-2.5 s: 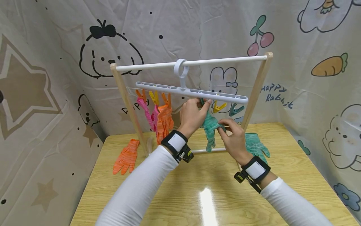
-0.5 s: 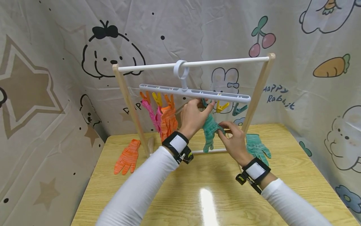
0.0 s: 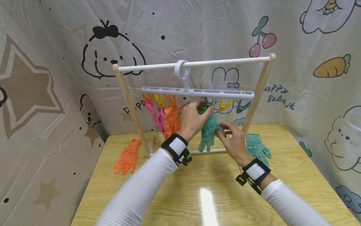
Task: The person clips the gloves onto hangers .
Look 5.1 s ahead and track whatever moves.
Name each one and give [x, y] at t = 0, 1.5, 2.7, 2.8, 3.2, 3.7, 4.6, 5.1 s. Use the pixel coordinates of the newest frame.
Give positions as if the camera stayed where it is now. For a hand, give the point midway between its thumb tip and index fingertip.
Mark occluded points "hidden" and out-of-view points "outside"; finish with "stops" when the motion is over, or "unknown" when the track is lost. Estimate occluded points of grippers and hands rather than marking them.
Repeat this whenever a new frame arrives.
green knit glove: [209, 128] [201, 123] stops
left hand: [205, 105] [197, 120] [194, 140] [194, 142] [190, 148] [185, 155] [182, 166] [178, 170]
right hand: [213, 128] [211, 134] [211, 152] [211, 153] [211, 158] [211, 161] [208, 166] [203, 172]

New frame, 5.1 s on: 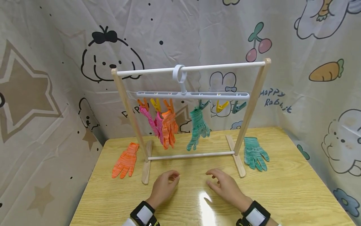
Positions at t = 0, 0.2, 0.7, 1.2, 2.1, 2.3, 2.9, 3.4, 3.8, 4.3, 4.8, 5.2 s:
orange knit glove: [126, 161] [126, 161] [126, 161] [126, 161] [127, 156] [127, 156] [127, 159] [127, 166] [128, 170] [126, 167] [130, 165] [138, 163]
left hand: [176, 173] [173, 174] [164, 172] [148, 167] [133, 156] [132, 155] [129, 158] [127, 168] [124, 172] [123, 168] [125, 168] [134, 166]
right hand: [201, 175] [200, 176] [196, 178] [191, 181] [179, 183] [176, 185] [174, 186] [175, 186] [175, 188] [176, 186] [176, 182] [179, 176]

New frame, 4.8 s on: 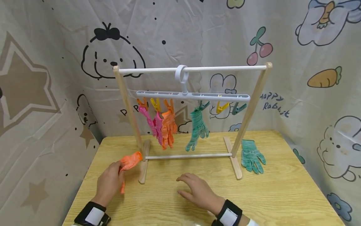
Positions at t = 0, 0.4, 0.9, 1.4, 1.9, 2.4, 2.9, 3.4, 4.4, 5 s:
orange knit glove: [127, 164] [137, 162] [152, 159] [167, 157] [186, 152] [199, 142] [203, 137] [206, 135] [208, 129] [207, 126]
left hand: [122, 167] [132, 165] [146, 164] [161, 162] [179, 156] [193, 147] [197, 142] [199, 141] [201, 132] [202, 128]
right hand: [173, 183] [177, 176] [185, 165] [197, 151] [208, 138] [214, 124] [215, 108] stops

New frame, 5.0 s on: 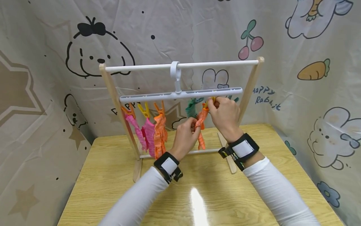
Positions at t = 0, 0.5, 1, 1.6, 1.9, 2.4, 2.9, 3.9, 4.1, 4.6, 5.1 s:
orange knit glove: [201, 123] [202, 123] [203, 123] [203, 124] [205, 125] [205, 130] [207, 132] [210, 124] stops
left hand: [195, 124] [196, 124] [197, 125] [197, 125] [197, 127] [198, 132] [199, 140] [204, 169] [206, 171] stops
right hand: [207, 105] [208, 106] [208, 105] [208, 105] [208, 108] [208, 125] [210, 136] [225, 148] [229, 147] [235, 145] [237, 153]

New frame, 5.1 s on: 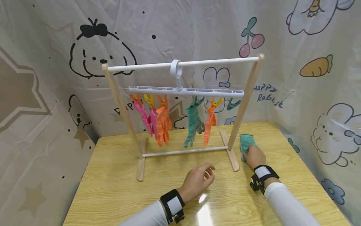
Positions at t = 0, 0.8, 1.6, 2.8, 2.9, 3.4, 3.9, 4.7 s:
green knit glove: [246, 144] [247, 147] [250, 148] [252, 137] [252, 135] [250, 133] [241, 135] [236, 141]
left hand: [210, 170] [209, 170] [216, 159] [218, 142] [219, 140] [219, 131] [222, 118] [225, 101]
right hand: [240, 151] [244, 152] [245, 149] [247, 140] [247, 139] [245, 138] [236, 141] [231, 143]

